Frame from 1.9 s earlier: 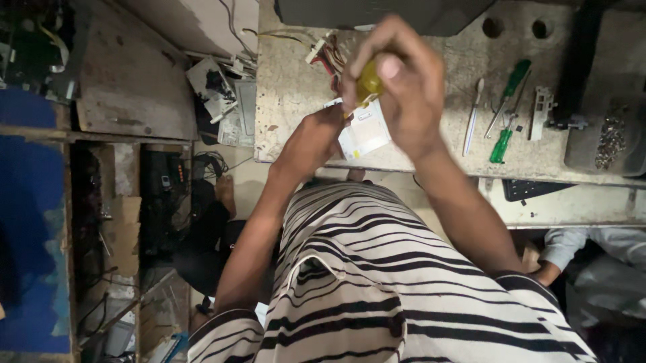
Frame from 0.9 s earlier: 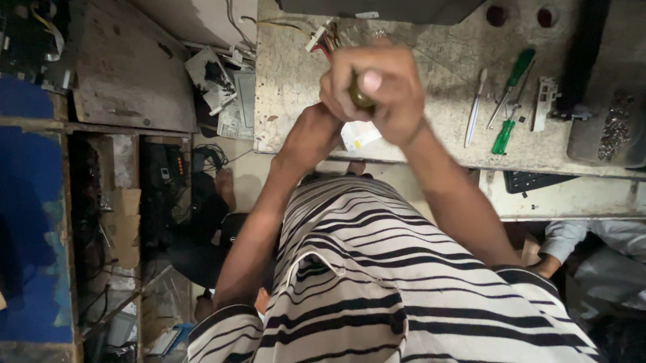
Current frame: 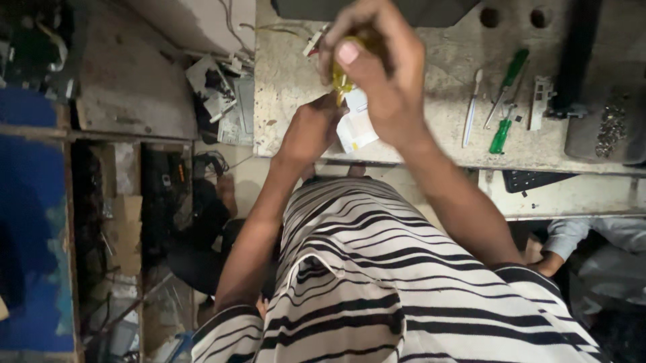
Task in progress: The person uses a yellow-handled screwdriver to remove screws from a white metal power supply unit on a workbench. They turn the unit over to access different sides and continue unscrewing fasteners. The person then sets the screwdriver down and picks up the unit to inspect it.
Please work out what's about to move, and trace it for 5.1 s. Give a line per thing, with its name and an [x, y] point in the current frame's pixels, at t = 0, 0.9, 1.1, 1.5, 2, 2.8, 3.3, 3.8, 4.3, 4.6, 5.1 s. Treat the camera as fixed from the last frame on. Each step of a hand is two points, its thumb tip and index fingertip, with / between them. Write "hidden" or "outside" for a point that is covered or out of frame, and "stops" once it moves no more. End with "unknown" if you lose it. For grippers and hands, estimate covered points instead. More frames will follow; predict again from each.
yellow-handled screwdriver: [346, 73] [361, 97] [358, 99] [370, 77] [349, 61] [363, 65] [363, 57] [367, 65] [432, 73] [534, 120] [507, 218]
left hand: [340, 117]/[349, 107] [341, 127]/[346, 118] [340, 120]/[340, 119] [341, 125]/[346, 116] [345, 114]/[341, 108] [345, 115]/[340, 97] [349, 112]/[339, 98] [330, 126]/[332, 119] [328, 125]/[333, 116] [333, 116]/[329, 111] [356, 60]/[357, 47]
right hand: [351, 57]/[338, 55] [346, 69]/[348, 98] [351, 81]/[371, 102] [350, 74]/[343, 77] [343, 52]/[335, 47] [344, 53]/[345, 63] [343, 52]/[352, 32] [386, 75]/[359, 41] [479, 72]/[453, 34] [637, 153]/[631, 107] [561, 224]/[547, 205]

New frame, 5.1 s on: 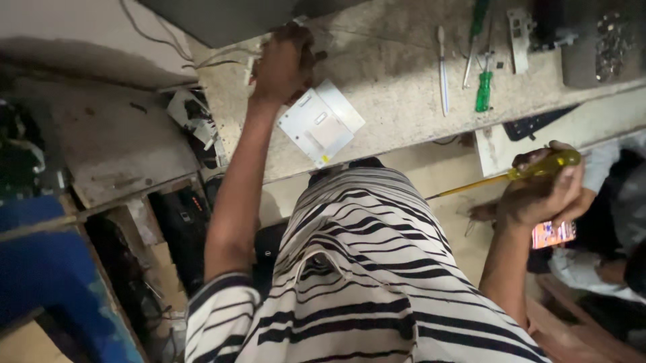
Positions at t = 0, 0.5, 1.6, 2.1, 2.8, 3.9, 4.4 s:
yellow-handled screwdriver: [515, 174] [515, 205] [525, 180] [472, 149] [428, 164] [384, 178] [325, 159]
left hand: [311, 55]/[307, 42] [308, 44]/[316, 17] [296, 42]/[306, 12] [327, 168]/[275, 118] [343, 161]/[301, 105] [346, 157]/[303, 100] [341, 148]/[301, 95]
right hand: [574, 168]/[556, 150] [569, 205]/[550, 189] [599, 177]/[560, 170] [603, 157]/[575, 151] [547, 152]/[522, 166] [474, 183]/[458, 195] [314, 143]/[323, 126]

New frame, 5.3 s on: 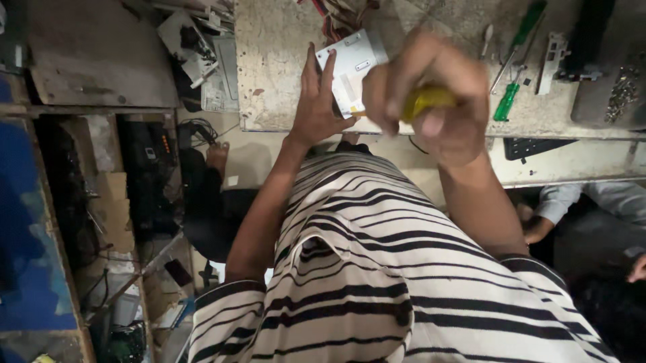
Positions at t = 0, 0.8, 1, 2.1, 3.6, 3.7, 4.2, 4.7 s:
yellow-handled screwdriver: [416, 103] [401, 166] [403, 100] [396, 96] [400, 117] [396, 112] [400, 103] [399, 104]
left hand: [357, 119]/[331, 52] [359, 115]/[324, 47] [349, 117]/[335, 62] [361, 115]/[328, 47] [358, 138]/[368, 115] [358, 142]/[368, 111] [359, 146]/[370, 113] [360, 139]/[364, 112]
right hand: [421, 115]/[401, 107] [413, 175]/[402, 181] [415, 114]/[387, 109] [482, 60]/[471, 89] [423, 97]/[390, 101] [415, 98]/[387, 101] [417, 100]/[403, 89] [406, 103]/[385, 98]

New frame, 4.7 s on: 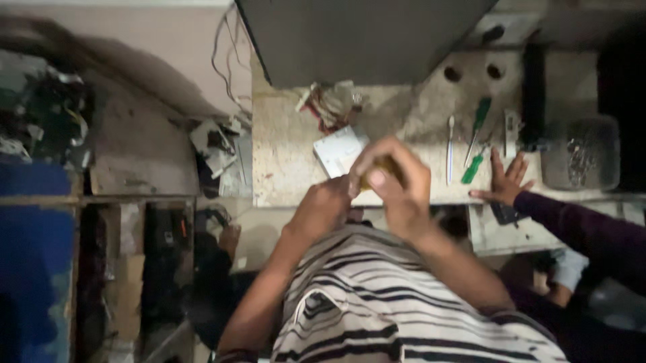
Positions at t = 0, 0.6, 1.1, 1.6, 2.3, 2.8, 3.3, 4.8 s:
yellow-handled screwdriver: [373, 173] [364, 177] [369, 182] [368, 190] [374, 184] [373, 181] [366, 187] [374, 187]
left hand: [356, 209]/[357, 186] [346, 199]/[349, 184] [344, 207]/[354, 202] [343, 211]/[348, 201] [347, 206]/[348, 198] [357, 212]/[354, 195] [347, 209]/[350, 206] [352, 207]/[353, 198]
right hand: [376, 172]/[364, 171] [366, 180]/[352, 179] [370, 192]/[369, 202] [365, 187]/[355, 193] [378, 181]/[363, 181] [371, 181]/[360, 187] [367, 193]/[356, 204] [368, 189]/[356, 191]

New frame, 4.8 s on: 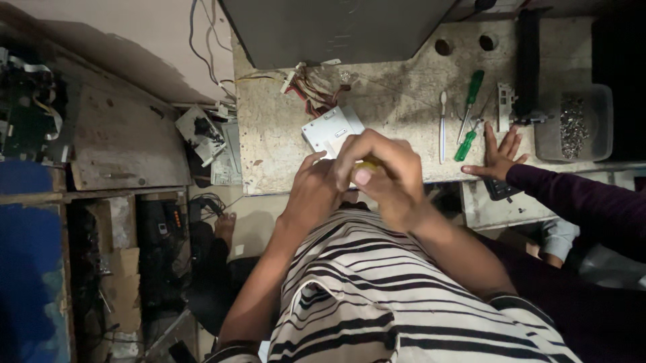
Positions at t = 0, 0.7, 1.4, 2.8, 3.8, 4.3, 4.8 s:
yellow-handled screwdriver: [364, 169] [365, 176] [367, 188] [370, 182] [357, 160] [374, 153] [379, 171]
left hand: [345, 190]/[346, 181] [342, 188]/[344, 178] [347, 193]/[344, 186] [340, 189]/[344, 182] [332, 179]/[334, 170] stops
right hand: [358, 172]/[346, 174] [349, 181]/[345, 185] [349, 193]/[349, 200] [374, 176]/[353, 183] [350, 165]/[360, 144] [372, 161]/[365, 155] [384, 181]/[366, 186]

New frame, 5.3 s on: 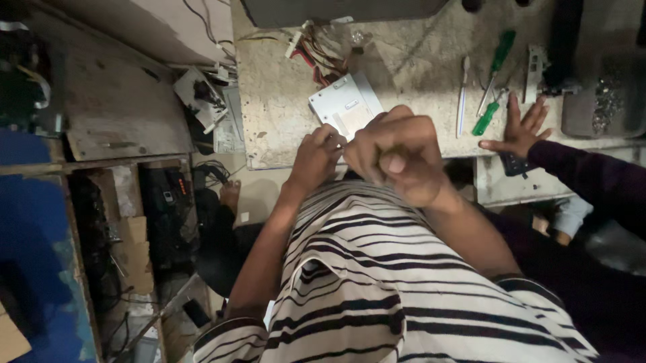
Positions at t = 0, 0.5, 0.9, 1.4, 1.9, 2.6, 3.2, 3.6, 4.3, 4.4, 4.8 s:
yellow-handled screwdriver: [386, 159] [385, 179] [377, 184] [396, 138] [419, 134] [556, 133] [547, 180] [552, 171] [582, 164] [578, 166] [547, 187]
left hand: [341, 153]/[345, 144] [342, 153]/[343, 145] [341, 159]/[342, 144] [345, 152]/[343, 147] [340, 156]/[344, 146] [333, 109]/[341, 101] [353, 57]/[348, 27] [354, 40]/[346, 27] [335, 35]/[331, 33] [338, 39]/[333, 34] [336, 34]/[336, 31]
right hand: [391, 165]/[377, 183] [397, 173]/[370, 187] [358, 201]/[370, 182] [412, 147]/[397, 127] [480, 158]/[445, 113] outside/[627, 117] [623, 187]/[622, 169] [623, 166]/[616, 160] outside/[641, 159] outside/[626, 158] [625, 185]/[590, 172]

